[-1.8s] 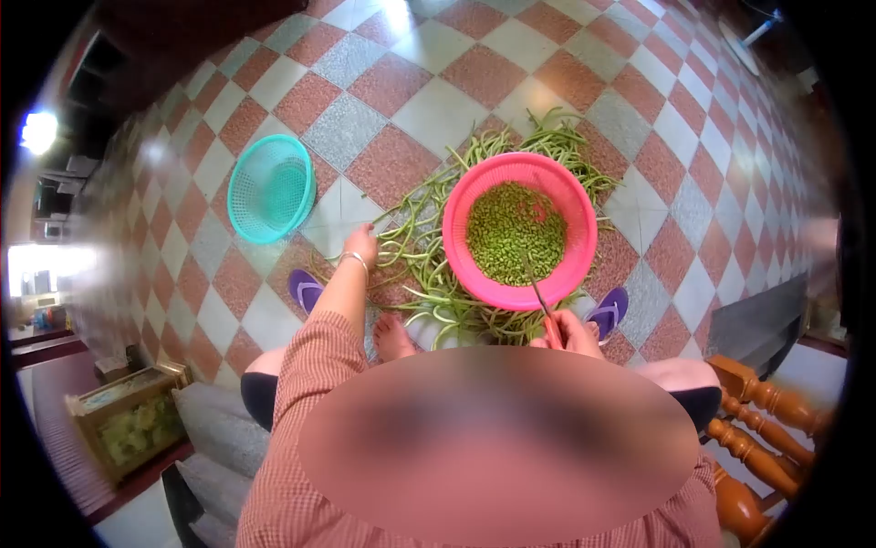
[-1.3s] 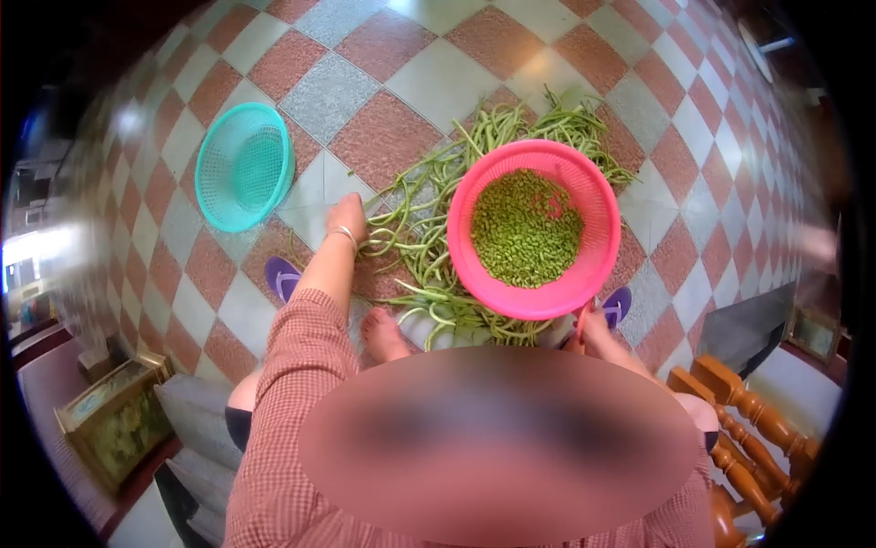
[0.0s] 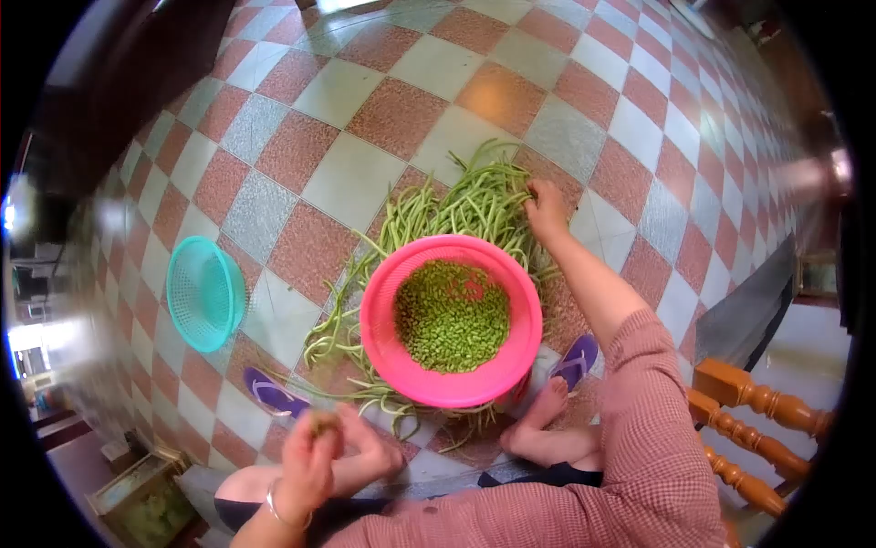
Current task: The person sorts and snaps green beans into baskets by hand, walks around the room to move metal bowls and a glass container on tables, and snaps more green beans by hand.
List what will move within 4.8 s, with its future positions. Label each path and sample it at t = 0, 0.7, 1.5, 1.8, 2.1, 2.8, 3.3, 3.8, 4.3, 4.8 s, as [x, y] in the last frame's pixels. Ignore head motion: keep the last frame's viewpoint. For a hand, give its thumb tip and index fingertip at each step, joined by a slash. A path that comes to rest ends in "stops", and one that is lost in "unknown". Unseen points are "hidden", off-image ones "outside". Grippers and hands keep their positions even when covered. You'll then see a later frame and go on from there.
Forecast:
pink plastic basket of cut beans: [450, 321] [450, 321] [450, 321] [450, 321] [450, 321] [450, 321] [450, 321] [351, 335] [279, 285] [279, 285]
bunch of long green beans: [323, 426] [376, 449] [327, 537] outside outside [449, 546] [427, 540] outside [371, 521] [339, 491]
left hand: [330, 430]/[334, 426] [373, 462]/[386, 465] outside/[378, 543] outside outside [455, 541]/[469, 533] [438, 542]/[445, 546] outside [378, 534]/[396, 536] [345, 496]/[361, 496]
right hand: [527, 201]/[529, 186] [463, 180]/[459, 174] [562, 462]/[534, 456] [469, 539]/[439, 537] [460, 531]/[430, 530] outside [510, 385]/[507, 392] [412, 384]/[410, 378] [339, 373]/[338, 355] [426, 324]/[435, 317]

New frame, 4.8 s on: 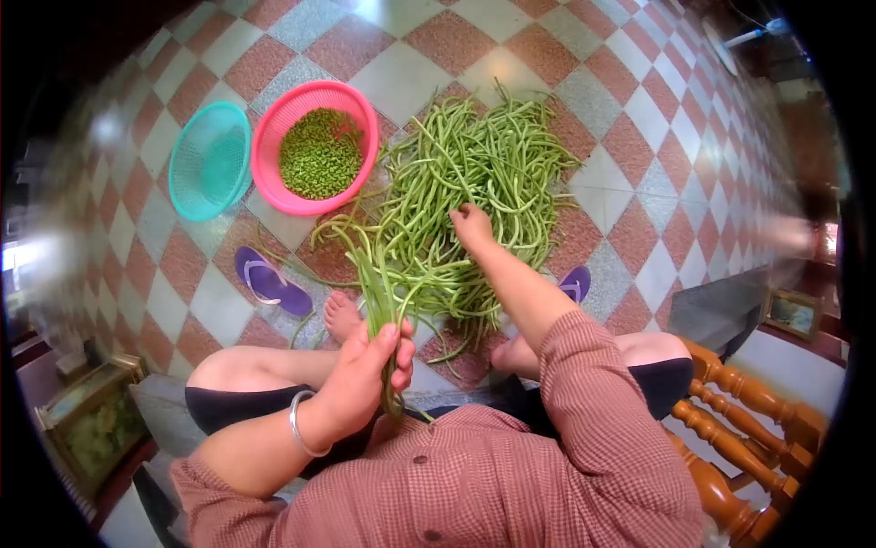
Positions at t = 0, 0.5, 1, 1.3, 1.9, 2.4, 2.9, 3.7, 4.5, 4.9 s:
bunch of long green beans: [383, 322] [375, 304] [467, 375] [451, 355] [442, 324] [433, 328] [416, 308] [406, 304] [479, 322] [425, 298]
left hand: [392, 325]/[407, 332] [387, 288]/[397, 292] [457, 340]/[476, 338] [435, 322]/[451, 323] [442, 301]/[451, 300] [418, 302]/[429, 298] [411, 291]/[427, 293] [421, 292]/[429, 292] [495, 327]/[509, 324] [432, 292]/[444, 292]
right hand: [453, 209]/[459, 208] [470, 244]/[453, 249] [502, 375]/[499, 378] [488, 398]/[495, 400] [537, 195]/[540, 199] [479, 378]/[488, 368] [487, 165]/[495, 149] [487, 142]/[491, 138] [507, 300]/[506, 293] [470, 172]/[475, 164]

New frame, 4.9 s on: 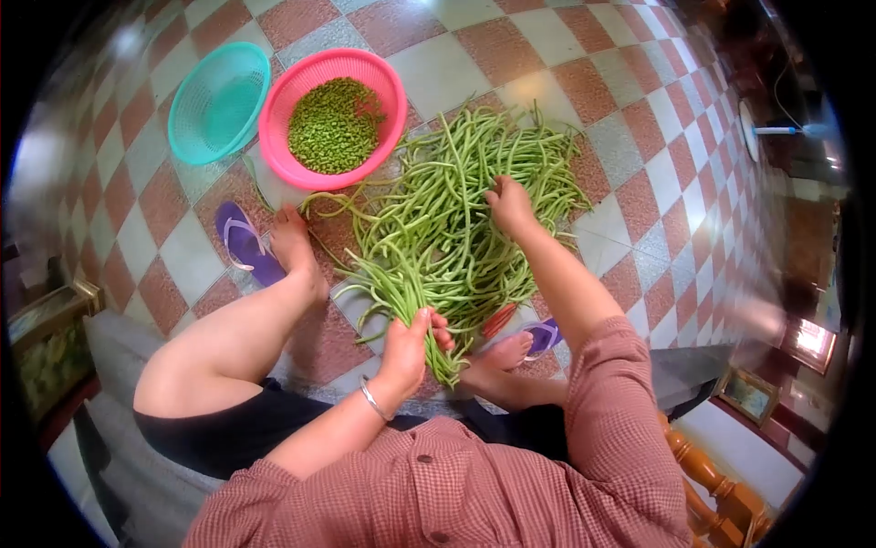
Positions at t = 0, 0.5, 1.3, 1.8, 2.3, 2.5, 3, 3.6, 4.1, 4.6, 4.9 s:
bunch of long green beans: [415, 312] [408, 311] [459, 344] [416, 325] [397, 311] [397, 314] [400, 309] [398, 307] [398, 310] [429, 332] [451, 352]
left hand: [424, 309]/[436, 311] [427, 311]/[434, 315] [465, 347]/[477, 344] [414, 307]/[428, 312] [399, 303]/[414, 307] [402, 310]/[416, 313] [404, 307]/[419, 311] [404, 305]/[416, 308] [406, 309]/[418, 314] [454, 337]/[459, 328] [478, 358]/[480, 347]
right hand: [487, 190]/[494, 183] [501, 183]/[507, 182] [477, 400]/[482, 395] [559, 282]/[557, 273] [445, 206]/[444, 201] [513, 266]/[509, 260] [477, 244]/[466, 222] [495, 234]/[512, 243] [489, 189]/[514, 199] [532, 235]/[533, 238] [569, 363]/[568, 354]

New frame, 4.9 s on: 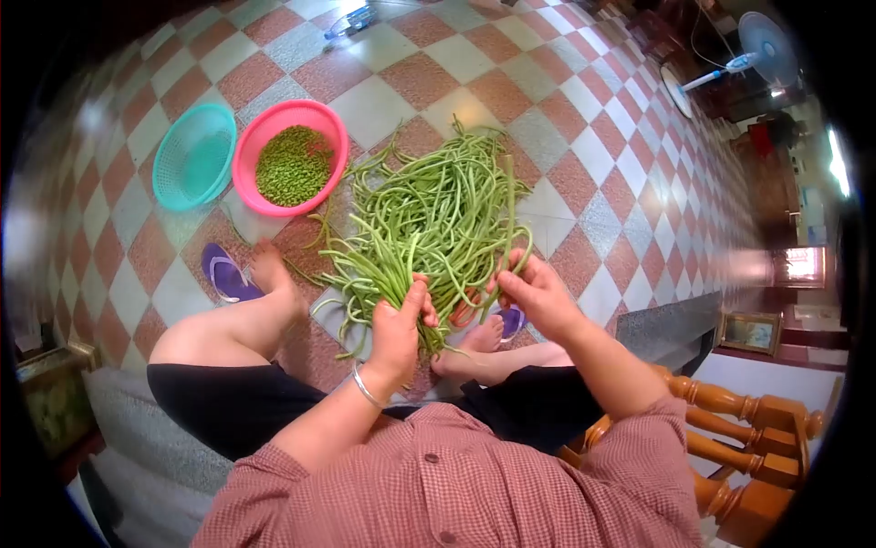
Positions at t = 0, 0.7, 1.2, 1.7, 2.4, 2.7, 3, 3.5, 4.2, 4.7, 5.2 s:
bunch of long green beans: [401, 286] [430, 298] [432, 299] [404, 294] [404, 300] [422, 318] [405, 317] [398, 307] [466, 336] [465, 343] [452, 334]
left hand: [422, 285]/[425, 281] [446, 308]/[455, 310] [445, 320]/[452, 317] [419, 284]/[427, 294] [422, 292]/[429, 285] [435, 302]/[439, 291] [414, 292]/[408, 277] [410, 292]/[398, 277] [485, 348]/[493, 344] [484, 361]/[482, 367] [470, 352]/[468, 357]
right hand: [500, 274]/[499, 270] [469, 334]/[471, 321] [462, 351]/[469, 342] [453, 201]/[450, 200] [449, 310]/[451, 299] [463, 353]/[467, 347] [526, 304]/[516, 297] [541, 286]/[521, 284] [499, 307]/[490, 310] [459, 264]/[464, 272] [433, 200]/[445, 193]

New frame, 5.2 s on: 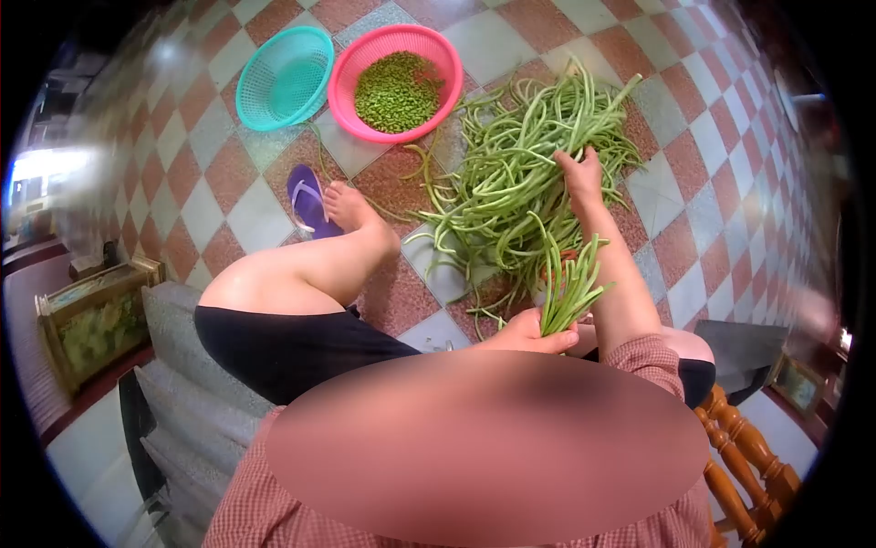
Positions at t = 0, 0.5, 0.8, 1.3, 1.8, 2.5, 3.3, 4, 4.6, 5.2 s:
bunch of long green beans: [561, 308] [492, 268] [464, 249] [542, 346] [539, 341] [513, 324] [493, 301] [518, 310] [449, 292] [432, 283]
pile of long green beans: [538, 171] [534, 170] [534, 170] [534, 170] [534, 170] [534, 170] [534, 170] [534, 170] [542, 174] [577, 184]
left hand: [576, 334]/[571, 339] [514, 295]/[515, 297] [490, 270]/[495, 272] [527, 370]/[542, 333] [545, 367]/[549, 355] [533, 351]/[533, 354] [521, 312]/[524, 305] [544, 332]/[544, 330] [473, 288]/[475, 288] [458, 280]/[458, 280]
right hand: [555, 151]/[567, 145] [412, 252]/[397, 239] [410, 238]/[404, 221] [531, 284]/[526, 278] [513, 271]/[507, 266] [566, 224]/[565, 217] [595, 258]/[582, 251] [541, 316]/[537, 302] [538, 174]/[536, 176] [540, 253]/[543, 252]

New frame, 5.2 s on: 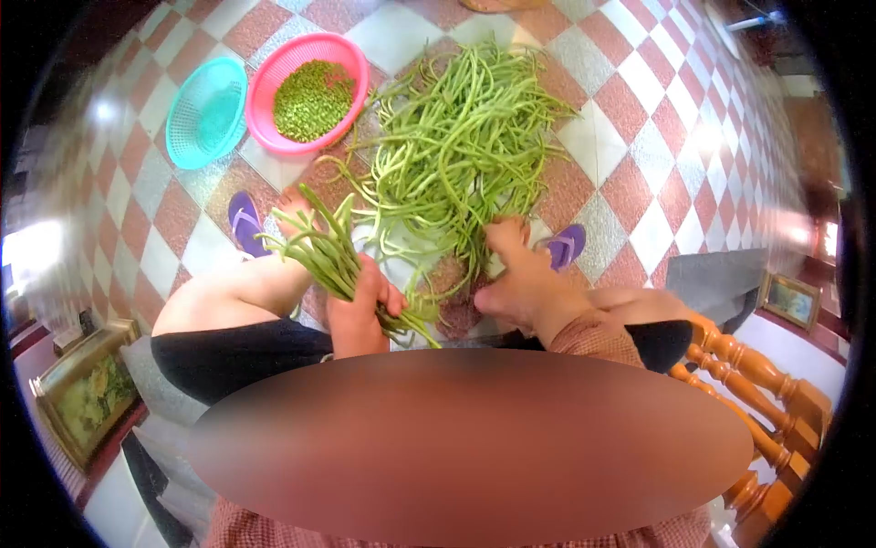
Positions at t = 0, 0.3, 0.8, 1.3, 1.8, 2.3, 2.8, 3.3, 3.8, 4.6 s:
bunch of long green beans: [348, 274] [366, 274] [351, 276] [362, 270] [368, 271] [372, 263] [329, 215] [421, 176] [503, 217] [473, 157]
pile of long green beans: [458, 144] [458, 144] [458, 144] [459, 122] [485, 117] stops
left hand: [372, 266]/[374, 266] [397, 273]/[401, 277] [382, 281]/[385, 280] [392, 274]/[395, 273] [397, 272]/[398, 272] [404, 269]/[406, 270] [425, 277]/[429, 275] [474, 193]/[484, 181] [529, 278]/[528, 269] [516, 236]/[516, 227]
right hand: [482, 225]/[486, 224] [461, 197]/[455, 201] [521, 190]/[518, 193] [467, 142]/[468, 148] [418, 194]/[415, 181] [492, 180]/[502, 176] [540, 105]/[530, 101] [499, 294]/[503, 292] [597, 163]/[559, 160] [691, 112]/[676, 110]

